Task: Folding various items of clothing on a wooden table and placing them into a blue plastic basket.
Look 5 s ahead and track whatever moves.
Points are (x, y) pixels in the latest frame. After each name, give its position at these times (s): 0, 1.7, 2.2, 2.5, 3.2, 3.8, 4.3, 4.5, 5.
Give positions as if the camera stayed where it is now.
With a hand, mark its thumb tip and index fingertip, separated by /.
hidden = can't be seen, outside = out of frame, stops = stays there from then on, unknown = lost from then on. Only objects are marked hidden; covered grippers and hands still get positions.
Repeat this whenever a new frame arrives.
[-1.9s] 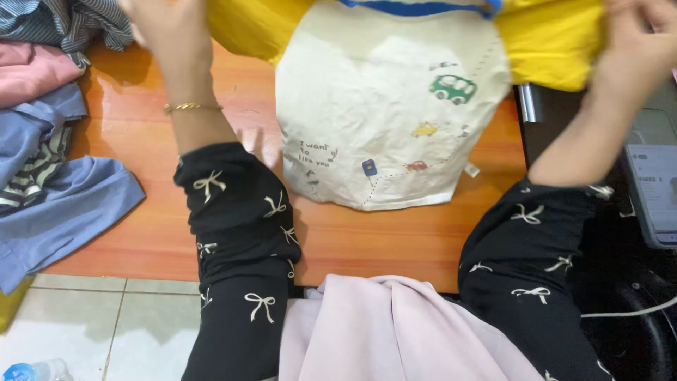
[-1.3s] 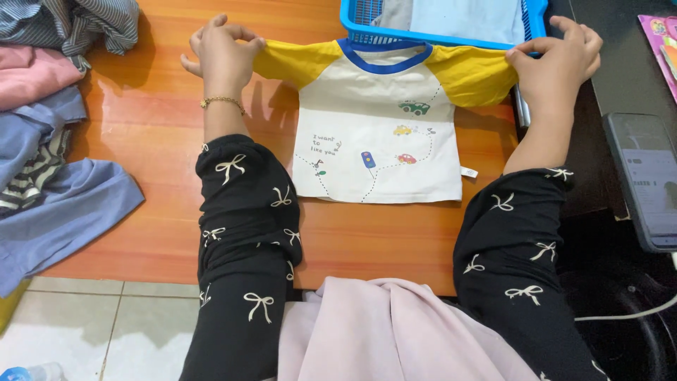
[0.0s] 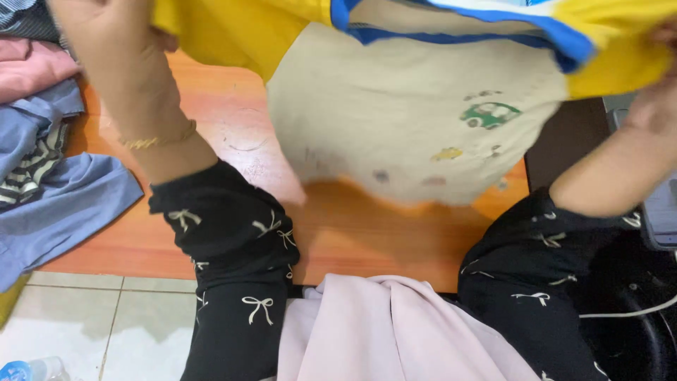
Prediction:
white child's T-shirt with yellow sleeves: (407, 106) (357, 135) (374, 147) stops
left hand: outside (264, 262)/(252, 259) (307, 160)/(303, 131) (315, 130)/(304, 96) (320, 113)/(307, 79) (308, 104)/(299, 76) (314, 107)/(305, 79) (330, 111)/(323, 81) (362, 127)/(357, 89)
right hand: (667, 27)/(646, 32) (352, 23)/(350, 20) (353, 137)/(351, 104) (361, 133)/(367, 98) (327, 109)/(339, 68) (365, 106)/(380, 74) (375, 108)/(396, 74) (395, 108)/(417, 77) (392, 122)/(408, 81)

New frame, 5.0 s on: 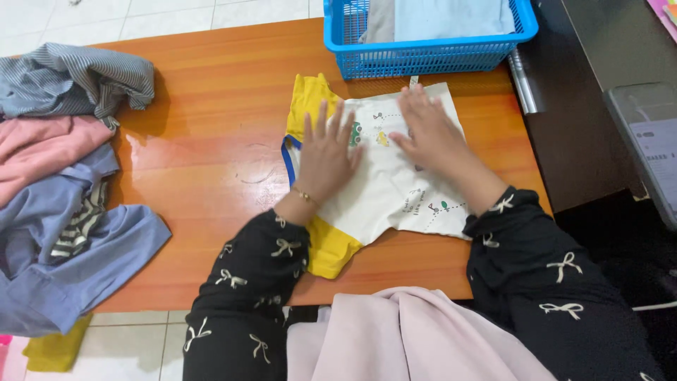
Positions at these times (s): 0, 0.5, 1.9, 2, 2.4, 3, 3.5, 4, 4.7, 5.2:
left hand: (362, 147)/(352, 111) (355, 175)/(349, 140) (390, 214)/(392, 169) (390, 215)/(393, 170) (391, 217)/(393, 171) (392, 218)/(393, 171) (393, 223)/(393, 170) (392, 221)/(391, 169) (394, 221)/(390, 167) (386, 205)/(378, 156)
right hand: (391, 137)/(401, 96) (417, 155)/(423, 120) (391, 181)/(391, 137) (402, 170)/(404, 130) (404, 164)/(412, 121) (439, 138)/(458, 104) (412, 162)/(419, 121) (407, 161)/(412, 121) (402, 168)/(405, 128) (404, 170)/(406, 127)

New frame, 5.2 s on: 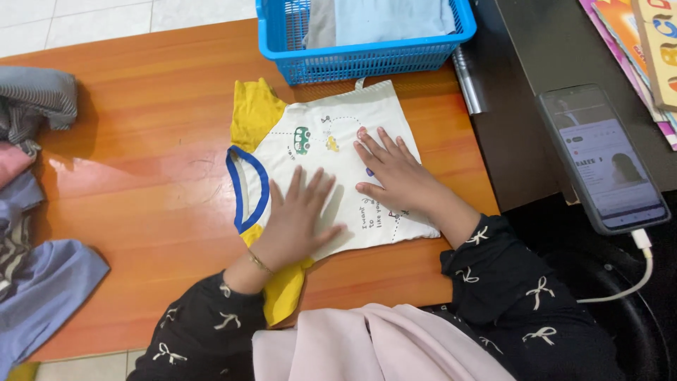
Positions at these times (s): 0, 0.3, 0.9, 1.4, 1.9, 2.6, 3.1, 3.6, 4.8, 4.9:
white child's T-shirt with yellow sleeves: (332, 176) (332, 176) (332, 176) (332, 176) (332, 176) (332, 176) (332, 176) (332, 176) (317, 180) (317, 180)
left hand: (342, 227)/(330, 176) (262, 166)/(241, 133) (295, 182)/(276, 147) (293, 183)/(276, 148) (276, 174)/(266, 144) (236, 184)/(230, 154) (237, 191)/(220, 155) (306, 205)/(298, 164) (316, 236)/(299, 236) (322, 248)/(300, 244)
right hand: (359, 187)/(358, 142) (356, 180)/(354, 132) (310, 172)/(310, 132) (356, 142)/(375, 107) (373, 162)/(374, 126) (368, 170)/(372, 131) (366, 177)/(369, 136) (339, 198)/(332, 155) (328, 253)/(334, 240) (332, 247)/(335, 238)

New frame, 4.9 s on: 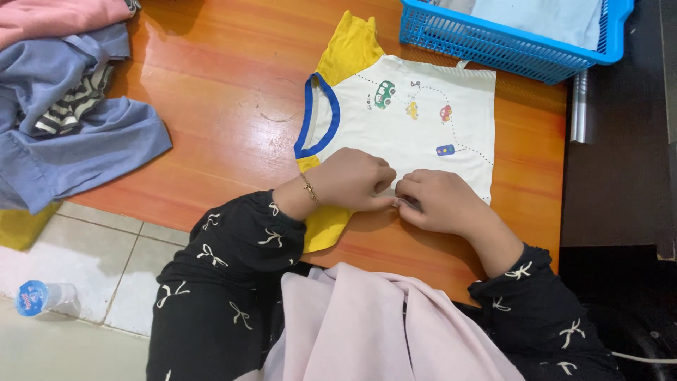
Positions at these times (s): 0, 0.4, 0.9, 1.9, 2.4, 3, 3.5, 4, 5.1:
white child's T-shirt with yellow sleeves: (398, 141) (398, 139) (399, 122) (395, 113) stops
left hand: (393, 202)/(372, 191) (370, 193)/(374, 183) (322, 133)/(325, 121) (311, 79)/(305, 70) (304, 113)/(290, 117) (309, 130)/(288, 128) (307, 132)/(282, 130) (372, 124)/(373, 99) (396, 171)/(403, 123)
right hand: (400, 206)/(404, 199) (405, 189)/(406, 186) (421, 191)/(429, 171) (466, 146)/(474, 125) (465, 174)/(469, 125) (468, 184)/(475, 123) (473, 184)/(486, 120) (444, 148)/(456, 108) (405, 174)/(423, 124)

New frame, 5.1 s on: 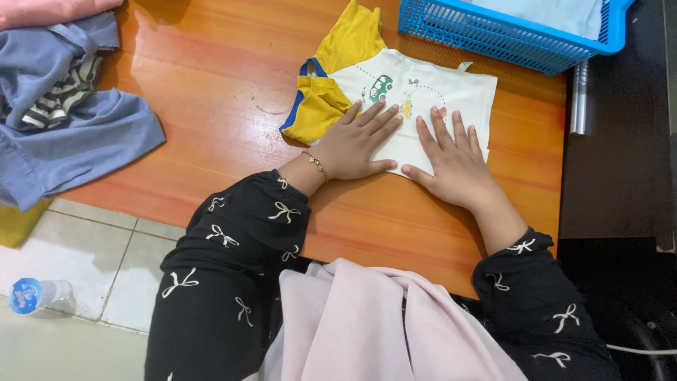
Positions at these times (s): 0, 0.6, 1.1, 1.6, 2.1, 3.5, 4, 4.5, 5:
white child's T-shirt with yellow sleeves: (394, 112) (394, 112) (392, 111) (390, 112) (392, 111) (378, 135) (376, 136) (378, 136) (372, 135)
left hand: (393, 166)/(400, 117) (310, 146)/(290, 62) (285, 144)/(274, 136) (271, 137)/(263, 129) (286, 143)/(278, 134) (342, 121)/(324, 121) (308, 93)/(315, 90) (297, 114)/(299, 101) (294, 108)/(287, 101)
right hand: (402, 169)/(420, 119) (401, 173)/(420, 120) (402, 172)/(419, 120) (402, 172)/(417, 121) (401, 174)/(416, 123) (395, 201)/(402, 144) (393, 201)/(401, 144) (395, 190)/(403, 144) (342, 126)/(337, 106)

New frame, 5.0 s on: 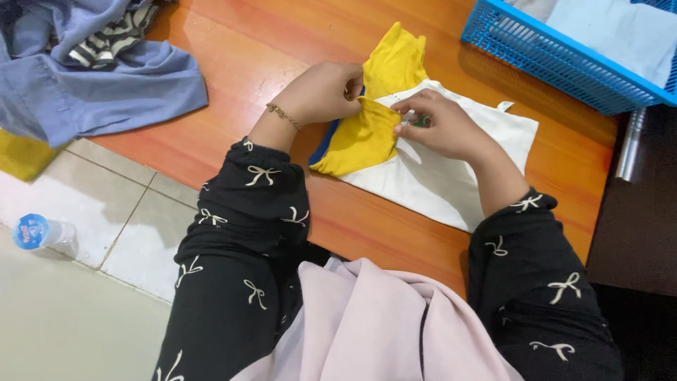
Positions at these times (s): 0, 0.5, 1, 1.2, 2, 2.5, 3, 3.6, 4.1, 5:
white child's T-shirt with yellow sleeves: (423, 146) (429, 142) (433, 143) (434, 144) (436, 145) (436, 144) (436, 144) (426, 154) (423, 153) (432, 168)
left hand: (355, 102)/(350, 93) (349, 114)/(353, 107) (353, 123)/(346, 113) (345, 125)/(341, 118) (369, 136)/(361, 132) (370, 148)/(353, 147) (412, 112)/(407, 103) (360, 90)/(331, 88) (370, 63)/(364, 51) (363, 104)/(374, 77)
right hand: (400, 131)/(398, 110) (396, 147)/(398, 116) (391, 179)/(387, 164) (393, 177)/(389, 165) (372, 200)/(360, 160) (452, 151)/(471, 109) (470, 151)/(484, 115) (531, 137)/(527, 120) (527, 132)/(534, 127) (551, 154)/(555, 148)

